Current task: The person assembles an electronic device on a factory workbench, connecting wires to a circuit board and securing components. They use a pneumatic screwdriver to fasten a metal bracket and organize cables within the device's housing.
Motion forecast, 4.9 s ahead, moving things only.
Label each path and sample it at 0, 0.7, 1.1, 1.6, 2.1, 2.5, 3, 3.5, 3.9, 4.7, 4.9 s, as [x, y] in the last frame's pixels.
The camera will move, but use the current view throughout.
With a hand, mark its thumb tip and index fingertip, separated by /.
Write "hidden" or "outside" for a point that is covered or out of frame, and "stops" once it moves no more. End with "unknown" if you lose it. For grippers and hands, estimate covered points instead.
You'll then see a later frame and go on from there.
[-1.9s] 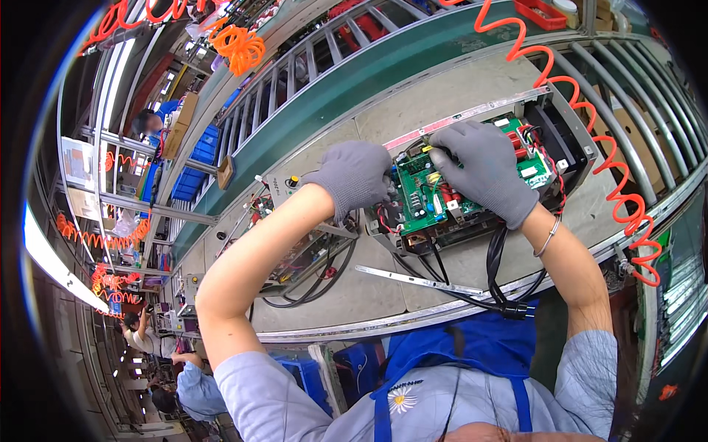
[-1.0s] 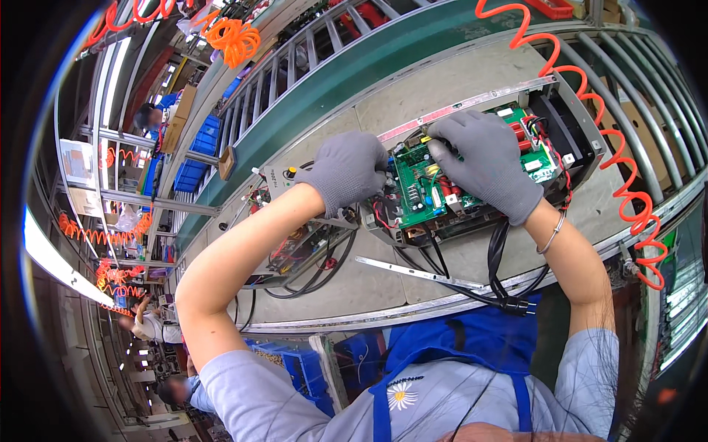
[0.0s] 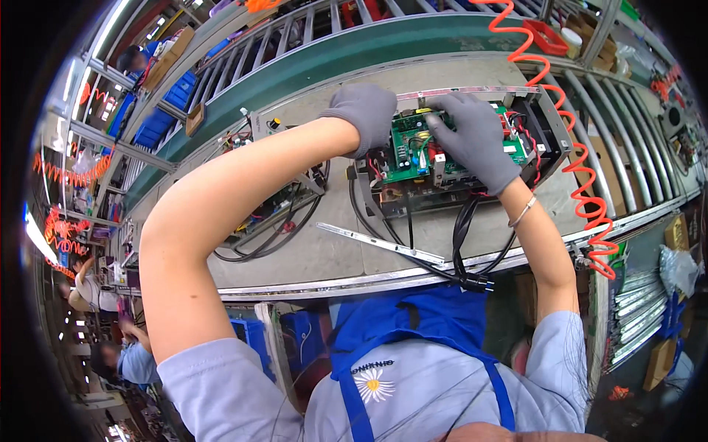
open welding machine chassis: [459, 149] [459, 149] [459, 149] [459, 149] [459, 149] [455, 147] [443, 157] [439, 154] [425, 154] [437, 154] [431, 154]
long metal bracket strip: [379, 243] [379, 243] [373, 220] [377, 227] stops
black sleeved cable with white connector: [462, 227] [467, 247] [544, 174] [423, 213] [467, 180] [461, 190] [433, 166] [445, 166] [455, 165] [468, 165] [454, 164]
left hand: [374, 130]/[367, 122] [427, 262]/[433, 236] [428, 265]/[437, 254] [409, 251]/[400, 213] [422, 148]/[421, 124] [429, 144]/[430, 130] [427, 126]/[432, 100] [443, 123]/[446, 101] [433, 197]/[434, 188] [481, 167]/[480, 199] [467, 166]/[478, 194]
right hand: [429, 119]/[432, 108] [471, 231]/[460, 227] [508, 177]/[506, 162] [431, 214]/[419, 195] [469, 193]/[459, 172] [471, 194]/[461, 188] [421, 154]/[447, 153] [436, 155]/[463, 149] [427, 163]/[438, 159] [466, 152]/[465, 150] [431, 160]/[460, 155]

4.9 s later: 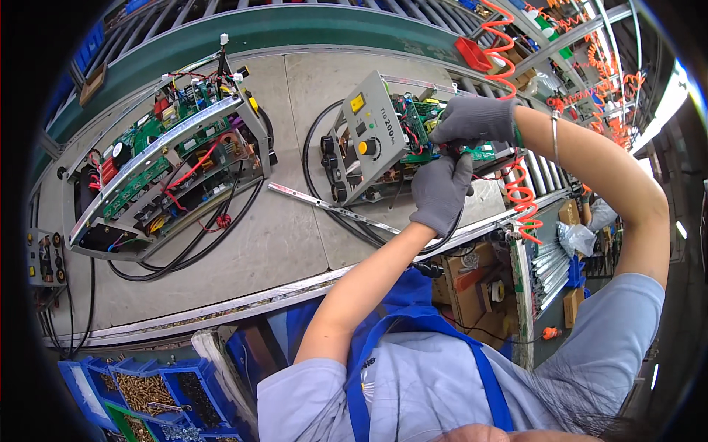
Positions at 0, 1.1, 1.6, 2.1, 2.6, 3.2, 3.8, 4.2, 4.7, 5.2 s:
open welding machine chassis: [412, 141] [412, 141] [412, 141] [412, 141] [422, 142] [439, 126] [439, 126] [439, 126] [439, 126] [434, 121]
long metal bracket strip: [334, 209] [334, 209] [334, 209] [334, 209] [334, 209] [337, 208] [417, 197] [438, 201] stops
black sleeved cable with white connector: [456, 152] [465, 186] [462, 191] [445, 163] [444, 140] stops
black sleeved lead with small plug: [402, 187] [402, 187] [402, 187] [402, 187] [402, 187] [402, 187] [402, 171] [406, 169] [437, 149] [406, 151]
left hand: [473, 156]/[463, 180] [462, 156]/[454, 157] [452, 159]/[445, 159] [431, 187]/[417, 173] [356, 204]/[331, 185] [335, 216]/[327, 200] [398, 174]/[382, 172] [393, 182]/[380, 180] [335, 149]/[332, 145] [334, 149]/[332, 142]
right hand: [435, 146]/[457, 146] [439, 142]/[451, 159] [431, 150]/[453, 160] [454, 145]/[453, 145] [503, 156]/[495, 145] [431, 201]/[441, 180] [459, 201]/[459, 189] [407, 184]/[392, 179] [419, 166]/[405, 172] [384, 164]/[378, 155]

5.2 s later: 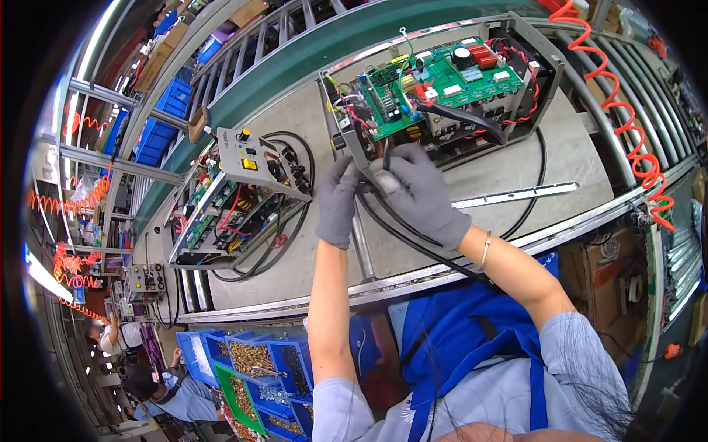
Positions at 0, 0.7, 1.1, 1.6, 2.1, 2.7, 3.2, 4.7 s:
left hand: [354, 163]/[360, 153] [358, 169]/[366, 156] [374, 166]/[372, 146] [372, 171]/[358, 150] [368, 169]/[369, 169] [355, 160]/[353, 153] [365, 175]/[367, 166] [322, 403]/[317, 404]
right hand: [384, 173]/[384, 162] [372, 176]/[374, 167] [373, 181]/[381, 176] [407, 157]/[404, 148] [397, 177]/[388, 171] [410, 167]/[405, 167] [391, 175]/[390, 177] [406, 168]/[403, 170]

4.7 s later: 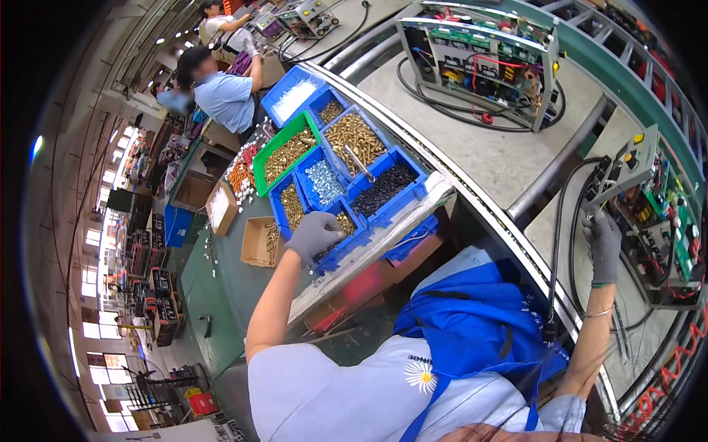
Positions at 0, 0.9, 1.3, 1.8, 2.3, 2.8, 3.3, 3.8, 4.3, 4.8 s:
left hand: [344, 237]/[337, 232] [569, 211]/[566, 197] [570, 219]/[569, 198] [572, 213]/[571, 196] [580, 216]/[583, 199] [582, 209]/[583, 205] [577, 196]/[581, 198] [578, 189]/[582, 188] [586, 207]/[587, 203] [585, 219]/[585, 214]
right hand: [599, 209]/[593, 207] [595, 210]/[587, 211] [588, 204]/[579, 212] [586, 203]/[577, 206] [589, 209]/[581, 211] [604, 235]/[606, 226] [596, 204]/[588, 210] [596, 200]/[589, 210] [599, 206]/[591, 212] [609, 239]/[614, 232]

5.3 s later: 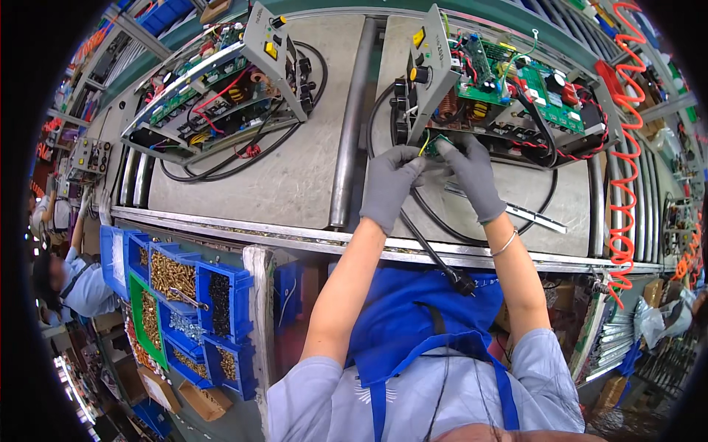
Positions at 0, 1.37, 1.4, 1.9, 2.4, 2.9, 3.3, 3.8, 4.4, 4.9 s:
small green circuit board: [438, 145] [426, 156] [425, 156] [423, 158] [423, 157] [422, 153] [425, 154] [431, 153] [434, 157] [428, 151]
left hand: [420, 159]/[422, 155] [414, 164]/[421, 161] [415, 164]/[422, 161] [412, 165]/[420, 172] [419, 163]/[421, 167] [424, 165]/[422, 167] [430, 166]/[412, 139] [440, 163]/[422, 137] stops
right hand: [441, 143]/[444, 139] [431, 138]/[429, 152] [430, 139]/[429, 152] [428, 143]/[431, 161] [428, 141]/[429, 161] [428, 139]/[428, 159] [432, 141]/[431, 158] [437, 142]/[440, 144] [436, 139]/[440, 142] [433, 138]/[432, 143]

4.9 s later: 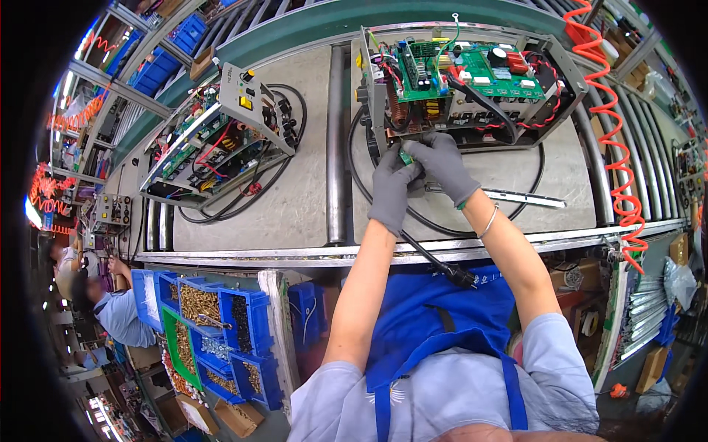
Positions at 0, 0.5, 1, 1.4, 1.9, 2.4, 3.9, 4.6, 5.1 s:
pneumatic screwdriver: [614, 252] [614, 252] [614, 252] [614, 252] [614, 252] [603, 261] [483, 243] [483, 244] [495, 248]
left hand: [417, 166]/[404, 144] [413, 166]/[400, 143] [414, 163]/[411, 147] [411, 162]/[408, 150] [406, 157]/[405, 150] [410, 156]/[411, 151] [407, 153]/[409, 151] [398, 159]/[400, 149] [399, 160]/[394, 146]
right hand: [407, 145]/[410, 150] [404, 144]/[403, 144] [422, 142]/[420, 139] [446, 170]/[439, 165] [598, 272]/[590, 268] [603, 255]/[600, 252] [466, 247]/[440, 247] [459, 254]/[443, 255] [466, 250]/[447, 251]

